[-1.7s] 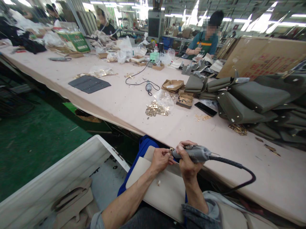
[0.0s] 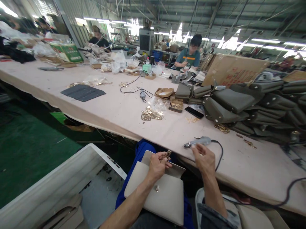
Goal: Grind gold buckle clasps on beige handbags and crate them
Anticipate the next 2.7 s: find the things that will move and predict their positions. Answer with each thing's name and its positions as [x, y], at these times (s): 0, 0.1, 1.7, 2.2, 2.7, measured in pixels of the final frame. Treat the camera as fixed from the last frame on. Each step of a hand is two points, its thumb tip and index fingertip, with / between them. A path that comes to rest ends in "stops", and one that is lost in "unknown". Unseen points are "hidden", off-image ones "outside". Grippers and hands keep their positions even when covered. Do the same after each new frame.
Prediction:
beige handbag: [156, 189] [157, 191] outside hidden hidden
right hand: [191, 148]/[195, 146] [176, 158]/[179, 150] unknown

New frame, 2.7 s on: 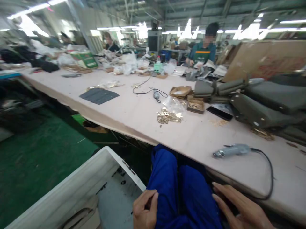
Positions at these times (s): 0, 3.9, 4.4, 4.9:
beige handbag: hidden [123, 206] [121, 210] [118, 215]
left hand: [157, 194]/[160, 192] [135, 190]/[135, 192] unknown

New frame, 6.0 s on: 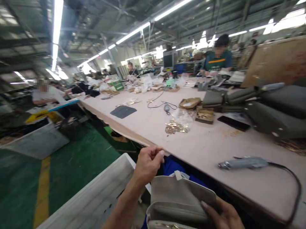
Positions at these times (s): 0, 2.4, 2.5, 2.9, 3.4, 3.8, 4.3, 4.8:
beige handbag: [179, 205] hidden hidden [196, 196] [186, 191] [184, 190] [186, 193] [188, 194]
gold buckle clasp: hidden outside outside [212, 195] [195, 190] [193, 189] [194, 190] [195, 193]
right hand: [206, 208]/[201, 188] outside outside [215, 193]/[213, 188] [196, 185]/[195, 186] [193, 184]/[193, 185] [195, 193]/[199, 188] [195, 193]/[197, 199]

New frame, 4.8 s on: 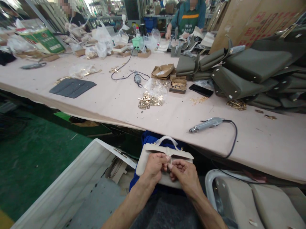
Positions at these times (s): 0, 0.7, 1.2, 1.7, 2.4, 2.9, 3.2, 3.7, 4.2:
beige handbag: [164, 165] [163, 167] [164, 168] [164, 168] [169, 174] [169, 182] [159, 173] [145, 165] [142, 164]
gold buckle clasp: [170, 163] [170, 164] [170, 165] [170, 163] [174, 154] [171, 154] [168, 150] [163, 145] [163, 145]
left hand: [172, 157]/[169, 161] [173, 159]/[169, 160] [172, 159]/[169, 160] [171, 158]/[167, 158] [174, 156]/[179, 157] [176, 155]/[176, 163] [172, 151]/[173, 154] [166, 146]/[165, 148] [166, 146]/[164, 148]
right hand: [169, 164]/[171, 165] [172, 166]/[175, 169] [173, 166]/[175, 166] [171, 163]/[171, 168] [177, 155]/[176, 157] [172, 149]/[171, 152] [167, 145]/[169, 151] [154, 116]/[154, 117] unknown

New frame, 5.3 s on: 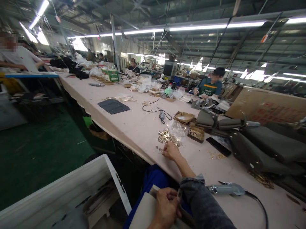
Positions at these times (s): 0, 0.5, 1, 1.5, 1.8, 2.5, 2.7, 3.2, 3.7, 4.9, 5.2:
beige handbag: [154, 214] [160, 213] outside outside outside outside outside outside outside outside outside
gold buckle clasp: [180, 194] [181, 194] [183, 194] [183, 197] [183, 198] [184, 200] [184, 201] [184, 200] [185, 204] [186, 202] [183, 201]
gold clasp backing plate: [161, 150] [161, 150] [195, 186] [184, 195] [184, 196] [185, 198] [185, 200] [184, 199] [185, 203] [186, 201] [185, 200]
left hand: [182, 197]/[180, 199] [186, 196]/[182, 199] [186, 197]/[185, 198] [186, 197]/[189, 199] [186, 199]/[188, 198] [187, 202]/[188, 198] [186, 203]/[187, 198] [186, 202]/[187, 199] [185, 205]/[186, 204] [189, 201]/[190, 211] [187, 200]/[186, 212]
right hand: [164, 152]/[165, 152] [165, 152]/[164, 152] [196, 182]/[195, 178] [187, 191]/[185, 190] [187, 193]/[185, 191] [187, 196]/[185, 194] [187, 196]/[185, 195] [187, 198]/[185, 196] [188, 204]/[183, 202] [187, 197]/[183, 196] [184, 195]/[179, 195]

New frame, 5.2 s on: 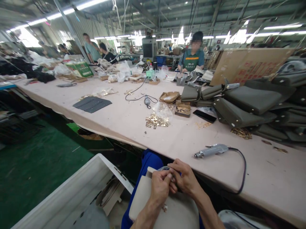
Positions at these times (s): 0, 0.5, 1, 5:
gray corded electric rotary tool: [212, 151] [212, 151] [211, 149] [227, 138]
beige handbag: [164, 206] [164, 214] [165, 202] hidden
right hand: [172, 170]/[167, 171] [199, 160]/[202, 154] [207, 145]/[221, 150] [230, 128]/[231, 133]

